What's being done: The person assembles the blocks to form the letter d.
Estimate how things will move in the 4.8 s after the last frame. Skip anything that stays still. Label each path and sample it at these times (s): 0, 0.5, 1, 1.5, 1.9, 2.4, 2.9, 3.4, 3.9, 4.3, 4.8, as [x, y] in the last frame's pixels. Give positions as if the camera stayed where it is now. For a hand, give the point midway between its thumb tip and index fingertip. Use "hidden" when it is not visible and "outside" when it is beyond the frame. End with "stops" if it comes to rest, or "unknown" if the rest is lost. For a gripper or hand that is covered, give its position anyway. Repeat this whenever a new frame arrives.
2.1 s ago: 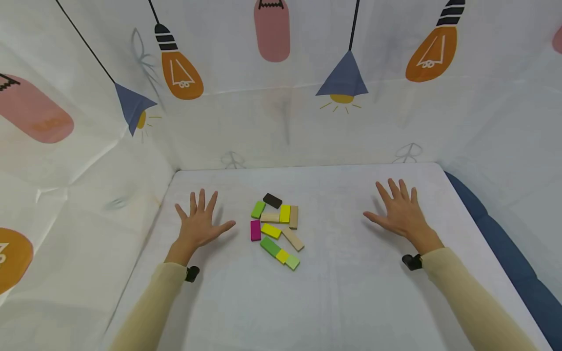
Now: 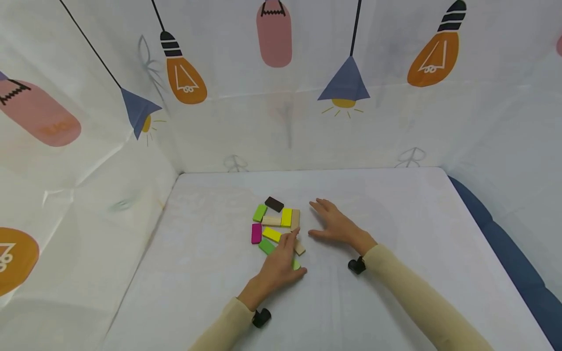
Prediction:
long plain wooden block: [299, 246] [295, 243] [296, 244] [293, 241] [296, 243] [307, 247] [320, 254] [331, 254] [341, 251] stops
long plain wooden block: [295, 219] [295, 219] [295, 220] [298, 220] [308, 217] [328, 213] [338, 211] [342, 211] [341, 214] [340, 216] [339, 221]
left hand: [306, 252] [297, 246] [297, 245] [294, 244] [298, 245] [311, 251] [322, 258] [334, 259] [342, 254] stops
right hand: [311, 220] [299, 221] [298, 223] [301, 223] [311, 220] [332, 215] [343, 213] [348, 211] [348, 214] [346, 218] [345, 222]

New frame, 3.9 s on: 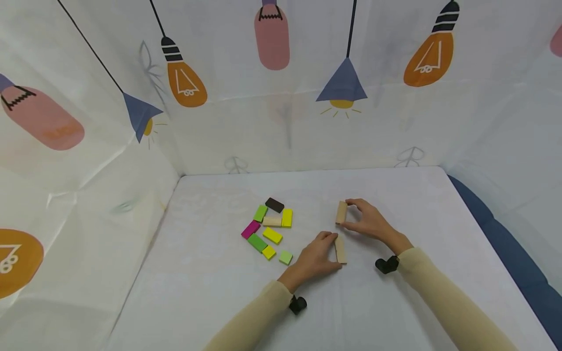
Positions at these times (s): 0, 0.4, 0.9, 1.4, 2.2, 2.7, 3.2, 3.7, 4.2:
left hand: [342, 253] [342, 252] [342, 253] [343, 252] [343, 252] [343, 251] [343, 251] [341, 250] [328, 242]
right hand: [347, 214] [346, 217] [344, 221] [343, 224] [344, 224] [345, 223] [347, 222] [349, 223] [344, 229]

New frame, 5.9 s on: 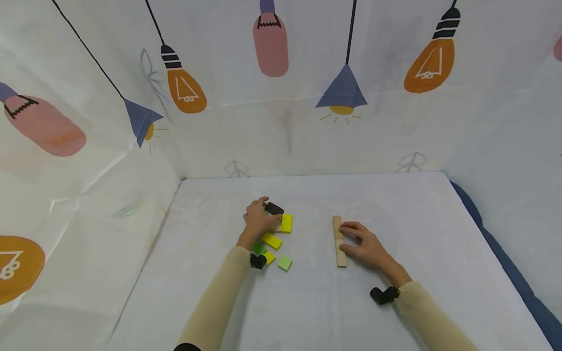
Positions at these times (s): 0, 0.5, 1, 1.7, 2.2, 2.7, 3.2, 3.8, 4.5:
dark brown block: [274, 209] [274, 209] [274, 208] [287, 201] [302, 200] [319, 202] [331, 206] stops
left hand: [275, 207] [274, 211] [274, 208] [288, 201] [304, 201] [321, 202] [333, 205] [336, 207] [335, 210]

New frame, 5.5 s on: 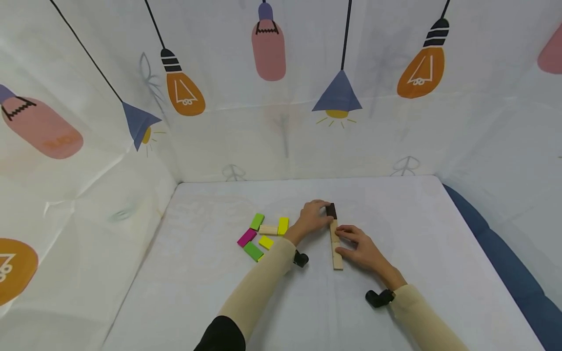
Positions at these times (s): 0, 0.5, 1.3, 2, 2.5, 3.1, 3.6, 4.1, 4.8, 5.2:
yellow rectangular block: [283, 226] [283, 226] [283, 226] [284, 226] [284, 226] [285, 225] [296, 219] [307, 208] [317, 196] [319, 195]
left hand: [333, 212] [317, 215] [295, 223] [288, 226] [286, 228] [288, 227] [299, 220] [308, 209] [319, 198] [320, 195]

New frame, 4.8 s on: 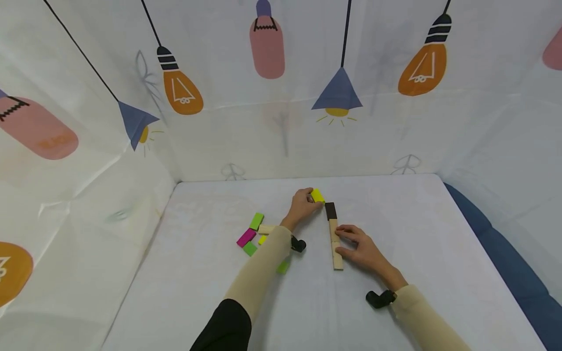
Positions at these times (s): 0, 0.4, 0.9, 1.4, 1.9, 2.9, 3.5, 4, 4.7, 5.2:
yellow rectangular block: [317, 196] [318, 195] [325, 196] stops
left hand: [319, 197] [320, 194] [325, 195] [329, 195] [329, 195] [315, 217] [286, 222] [269, 227] [268, 232] [265, 233]

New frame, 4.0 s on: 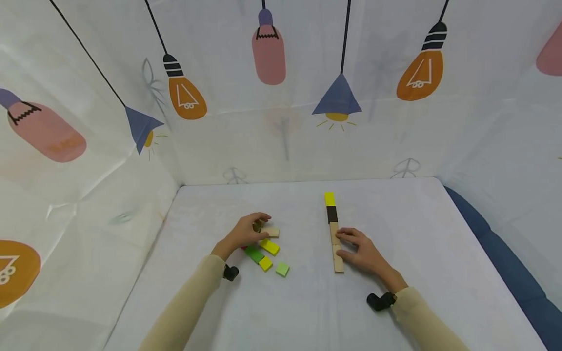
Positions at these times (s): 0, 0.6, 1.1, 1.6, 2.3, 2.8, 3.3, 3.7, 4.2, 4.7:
short plain wooden block: [270, 232] [270, 232] [270, 232] [273, 229] [298, 223] [308, 223] [314, 223] [318, 223] stops
left hand: [270, 229] [269, 234] [266, 235] [270, 231] [296, 227] [307, 227] [312, 226] [317, 225] [319, 225] [313, 223]

